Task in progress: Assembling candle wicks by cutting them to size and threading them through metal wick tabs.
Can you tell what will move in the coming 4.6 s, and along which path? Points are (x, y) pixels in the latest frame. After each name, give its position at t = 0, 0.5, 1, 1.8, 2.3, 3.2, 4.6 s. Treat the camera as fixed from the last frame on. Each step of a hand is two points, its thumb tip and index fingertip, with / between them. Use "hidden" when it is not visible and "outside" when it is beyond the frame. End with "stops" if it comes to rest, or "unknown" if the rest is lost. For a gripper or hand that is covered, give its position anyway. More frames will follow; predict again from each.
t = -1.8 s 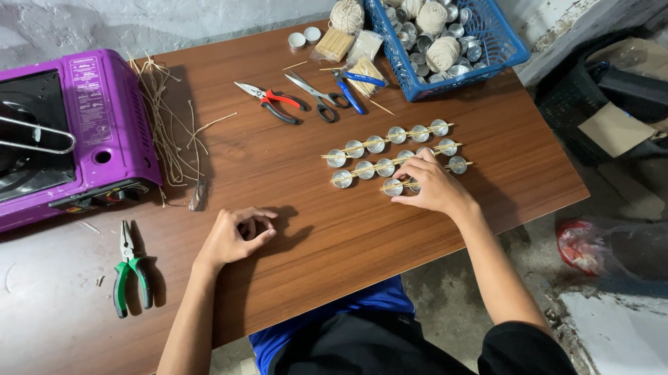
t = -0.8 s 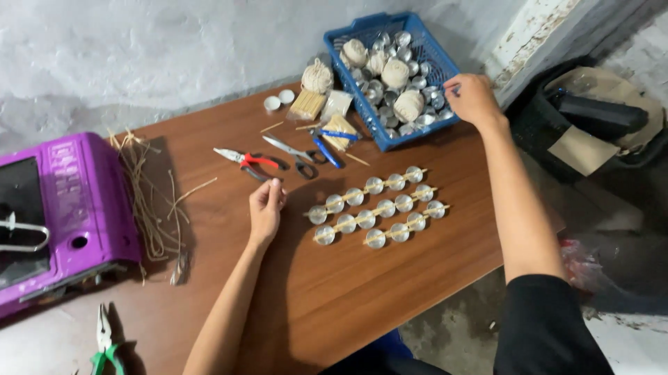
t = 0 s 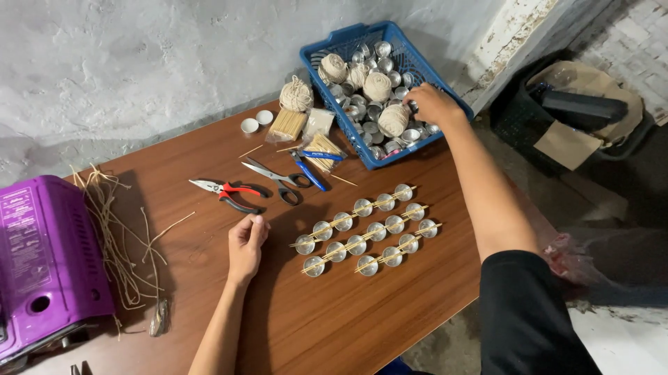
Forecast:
aluminium tealight cup: hidden (411, 99) (390, 132) (268, 282) (256, 296) (251, 327) (250, 331)
left hand: (261, 216)/(269, 229) (259, 216)/(268, 229) (256, 216)/(263, 229) (279, 286)/(262, 266) (271, 289)/(255, 272) (244, 324)/(236, 308) (215, 254)/(209, 242)
right hand: (415, 116)/(407, 105) (408, 109)/(410, 96) (400, 132)/(377, 119) (283, 285)/(269, 251) (267, 303)/(255, 272) (268, 329)/(255, 302) (220, 247)/(215, 239)

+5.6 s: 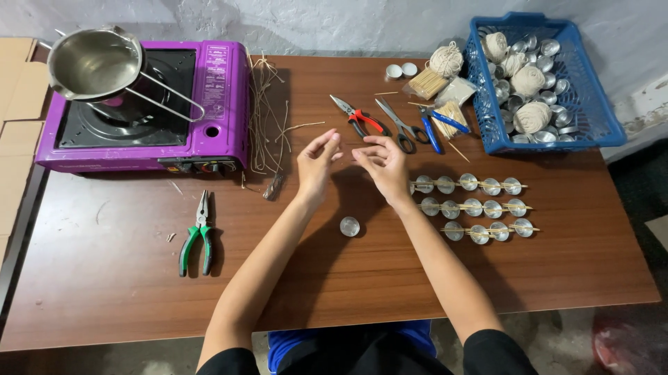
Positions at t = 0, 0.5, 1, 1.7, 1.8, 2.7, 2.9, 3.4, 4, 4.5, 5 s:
blue-handled cutters: (436, 122) (430, 118) (435, 120) (366, 160) (365, 159) (361, 160) (362, 161) (362, 162) (361, 162) (362, 164) (366, 157)
right hand: (354, 154)/(364, 141) (426, 134)/(444, 116) (429, 132)/(449, 125) (383, 151)/(353, 170) (382, 150)/(352, 169) (373, 152)/(354, 167) (373, 155)/(353, 168) (372, 156)/(353, 167) (369, 158)/(359, 173) (371, 160)/(364, 176) (370, 162)/(377, 182)

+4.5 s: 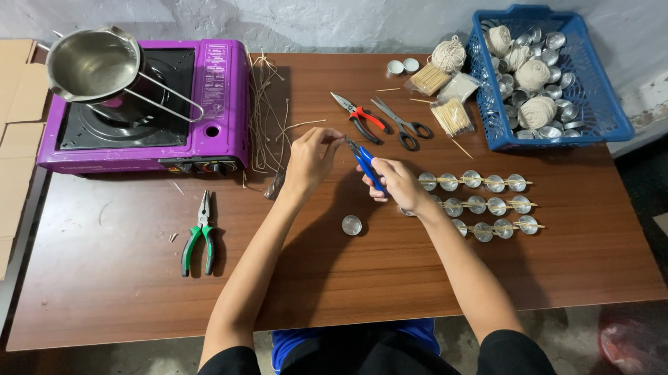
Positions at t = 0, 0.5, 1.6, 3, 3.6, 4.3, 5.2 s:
blue-handled cutters: (364, 162) (368, 155) (430, 117) (409, 113) stops
wooden toothpick: (461, 148) (461, 148) hidden (445, 150) (442, 155) stops
left hand: (341, 140)/(339, 136) (339, 145)/(340, 140) (320, 151)/(317, 145) stops
right hand: (373, 158)/(366, 174) (372, 160)/(380, 181) (423, 135)/(444, 113) (454, 154)/(452, 156) (453, 119)/(466, 114) (462, 118)/(475, 112) (448, 142)/(451, 144)

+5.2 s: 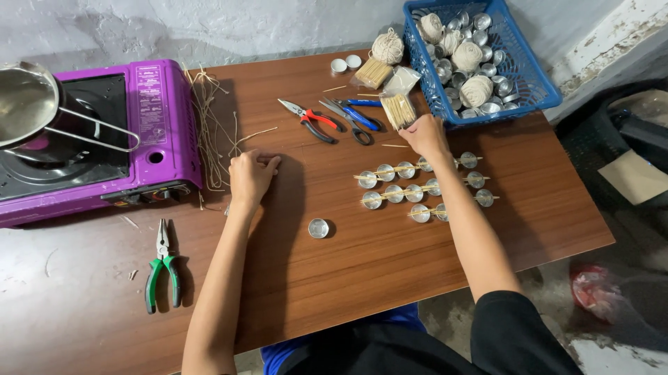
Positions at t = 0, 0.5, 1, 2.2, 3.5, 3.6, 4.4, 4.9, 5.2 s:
wooden toothpick: (395, 146) (395, 146) (395, 146) (395, 146) (388, 148) (388, 148) (360, 143) (326, 137) (325, 133)
wooden toothpick: hidden hidden hidden (394, 139) (389, 146) (389, 146) (361, 141) (329, 135) (328, 132)
left hand: (278, 159)/(270, 159) (277, 158)/(270, 159) (278, 159)/(270, 158) (278, 159)/(270, 159) (297, 148)/(291, 149) (300, 145)/(290, 146) (331, 139)/(333, 132) (326, 136)/(327, 129) (329, 136)/(327, 130)
right hand: (398, 133)/(402, 134) (397, 135)/(399, 133) (394, 134)/(398, 131) (399, 148)/(397, 143) (401, 151)/(394, 156) (402, 150)/(397, 156) (332, 153)/(334, 147) (329, 144)/(327, 137) (329, 139)/(326, 139)

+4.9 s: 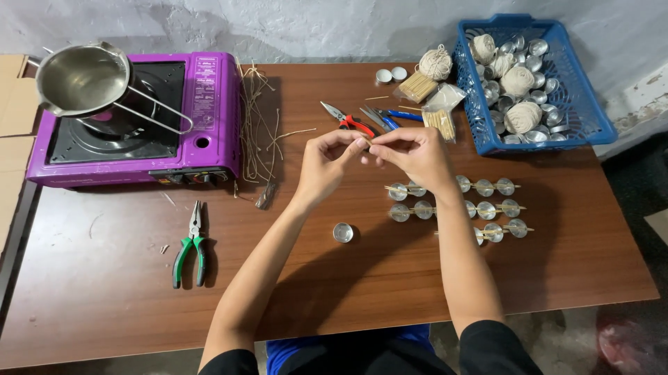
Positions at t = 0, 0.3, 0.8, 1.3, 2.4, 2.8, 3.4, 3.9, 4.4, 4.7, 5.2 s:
left hand: (368, 141)/(370, 134) (371, 141)/(370, 135) (368, 145)/(365, 133) (360, 142)/(349, 130) (354, 141)/(349, 140) (354, 151)/(341, 123) (359, 145)/(346, 124) (362, 141)/(347, 120) stops
right hand: (370, 149)/(369, 142) (372, 144)/(369, 144) (371, 145)/(370, 134) (369, 141)/(365, 132) (376, 143)/(362, 145) (368, 149)/(360, 154) (367, 143)/(360, 136) stops

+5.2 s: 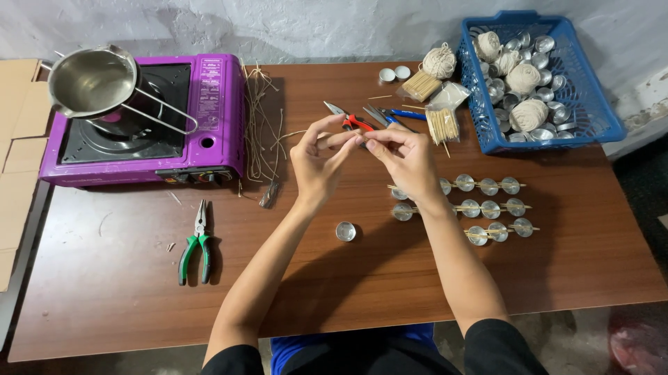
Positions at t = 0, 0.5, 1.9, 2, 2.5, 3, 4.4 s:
left hand: (364, 138)/(346, 115) (361, 140)/(351, 116) (360, 140)/(358, 136) (360, 141)/(359, 136) (359, 142)/(355, 136) (356, 141)/(355, 138) (357, 147)/(357, 145)

